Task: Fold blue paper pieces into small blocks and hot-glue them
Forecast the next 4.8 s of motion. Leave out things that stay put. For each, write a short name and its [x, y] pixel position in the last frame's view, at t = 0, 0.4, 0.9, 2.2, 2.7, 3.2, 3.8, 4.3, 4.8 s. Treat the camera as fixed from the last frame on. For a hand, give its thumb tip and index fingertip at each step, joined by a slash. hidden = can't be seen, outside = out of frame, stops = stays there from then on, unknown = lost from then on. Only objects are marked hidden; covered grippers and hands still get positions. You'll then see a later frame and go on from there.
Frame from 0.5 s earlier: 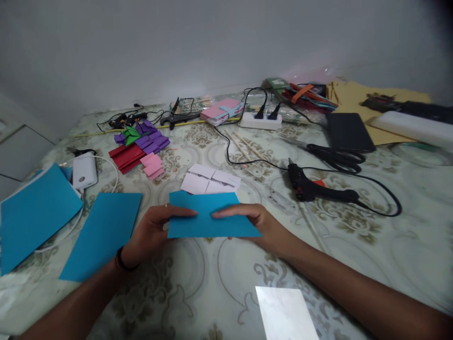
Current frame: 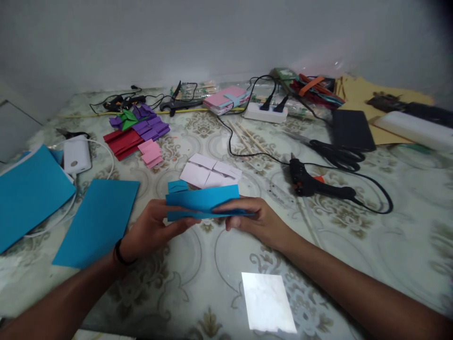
blue paper strip folded lengthwise: [205, 203] [206, 207] [206, 210] [204, 220] [204, 221] [202, 234] [212, 255] [217, 256] [217, 260]
left hand: [196, 220]/[196, 222] [191, 212]/[190, 205] [190, 210]/[194, 202] [194, 217]/[206, 209] [196, 220]/[210, 206] [201, 227]/[198, 235] [208, 239]/[200, 247] [212, 238]/[206, 242] [204, 226]/[209, 217]
right hand: [226, 220]/[214, 216] [223, 206]/[226, 228] [220, 208]/[217, 215] [217, 213]/[212, 205] [218, 206]/[214, 197] [214, 214]/[220, 224] [215, 219]/[222, 228] [211, 227]/[218, 238] unknown

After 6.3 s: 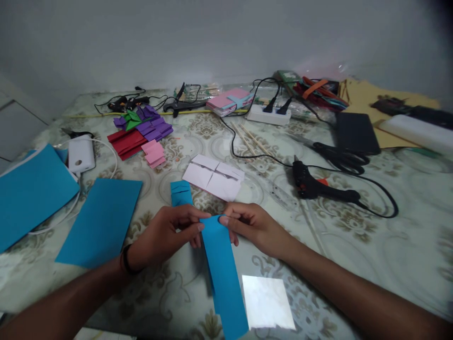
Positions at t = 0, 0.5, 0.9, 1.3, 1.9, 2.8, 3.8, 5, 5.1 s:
blue paper strip folded lengthwise: [224, 270] [218, 267] [219, 264] [216, 257] [212, 256] [211, 236] [210, 231] [213, 221] [214, 221]
left hand: [206, 226]/[212, 219] [204, 223]/[211, 216] [205, 226]/[208, 217] [207, 230]/[199, 235] [204, 227]/[207, 220] [206, 228]/[204, 209] [207, 228]/[189, 242] [206, 229]/[194, 244] [207, 229]/[196, 244]
right hand: [218, 219]/[226, 230] [215, 224]/[232, 242] [215, 221]/[233, 240] [215, 218]/[233, 237] [213, 225]/[229, 242] [215, 219]/[225, 239] [214, 221]/[228, 242] stops

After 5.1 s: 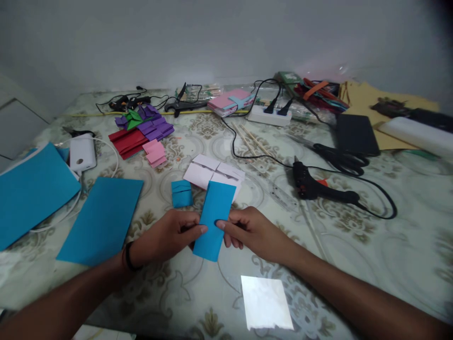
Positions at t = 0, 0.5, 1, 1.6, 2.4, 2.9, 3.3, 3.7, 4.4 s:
blue paper strip folded lengthwise: [214, 220] [217, 216] [214, 213] [213, 210] [211, 202] [204, 207] [204, 221] [210, 234] [222, 253]
left hand: [207, 228]/[196, 243] [214, 230]/[206, 247] [213, 227]/[212, 243] [213, 226]/[206, 240] [210, 226]/[203, 230] [208, 222]/[202, 234] [207, 226]/[198, 246] [208, 232]/[197, 245] [205, 230]/[200, 235]
right hand: [213, 224]/[227, 243] [213, 225]/[225, 244] [213, 224]/[224, 245] [212, 231]/[219, 249] [212, 230]/[219, 247] [214, 229]/[222, 247] [215, 229]/[234, 246] [215, 235]/[240, 245] [218, 241]/[230, 249]

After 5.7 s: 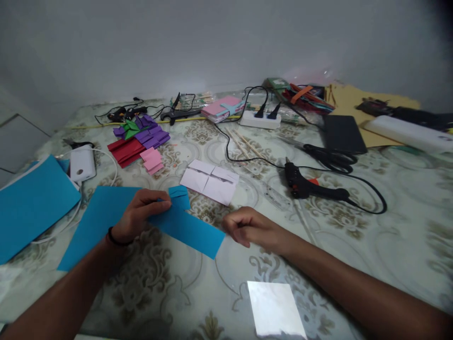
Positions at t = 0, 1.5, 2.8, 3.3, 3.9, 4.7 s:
blue paper strip folded lengthwise: [185, 228] [210, 238] [207, 244] [205, 252] [199, 206] [201, 213]
left hand: [173, 203]/[165, 215] [180, 199]/[175, 209] [199, 228]/[200, 235] [199, 223]/[197, 231] [199, 232]/[200, 202] [201, 256]/[210, 208]
right hand: [228, 235]/[240, 238] [215, 234]/[230, 241] [217, 246]/[202, 240] [220, 247]/[219, 261] [219, 228]/[201, 233] [225, 216]/[205, 206]

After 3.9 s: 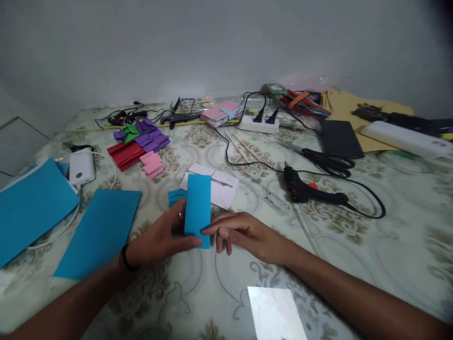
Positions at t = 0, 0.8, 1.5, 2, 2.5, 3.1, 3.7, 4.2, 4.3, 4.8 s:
blue paper strip folded lengthwise: [198, 211] [200, 218] [200, 226] [201, 219] [200, 218] [197, 230] [196, 228] [198, 230] [200, 219] [198, 221]
left hand: [199, 237]/[200, 206] [201, 262]/[210, 212] [200, 245]/[208, 234] [201, 242]/[211, 238] [201, 242]/[212, 235] [200, 247]/[206, 254] [201, 247]/[205, 254] [203, 246]/[203, 255] [203, 247]/[205, 252] [203, 246]/[204, 249]
right hand: [219, 233]/[201, 238] [225, 221]/[205, 211] [220, 227]/[203, 216] [220, 233]/[203, 224] [220, 232]/[203, 226] [219, 219]/[205, 216] [219, 227]/[205, 224] [221, 219]/[210, 216] [219, 226]/[210, 225] [217, 243]/[204, 242]

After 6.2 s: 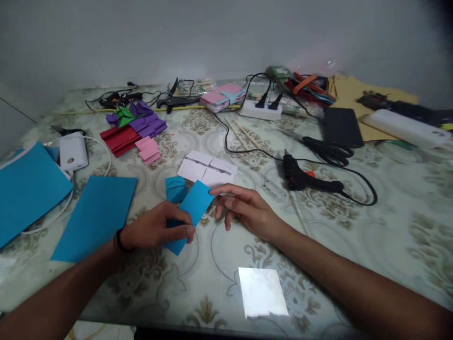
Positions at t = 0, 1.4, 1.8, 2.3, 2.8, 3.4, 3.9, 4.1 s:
blue paper strip folded lengthwise: [189, 216] [192, 217] [191, 213] [190, 220] [193, 224] [191, 230] [190, 223] [191, 222]
left hand: [198, 230]/[190, 245] [199, 245]/[206, 237] [200, 229]/[201, 235] [200, 240]/[196, 245] [202, 249]/[199, 250] [200, 248]/[196, 257] [198, 243]/[205, 245] [200, 244]/[207, 243]
right hand: [224, 201]/[210, 195] [218, 224]/[200, 211] [217, 224]/[199, 213] [211, 235]/[199, 232] [212, 240]/[207, 243] [213, 230]/[212, 240] [222, 202]/[213, 201] [218, 214]/[203, 206]

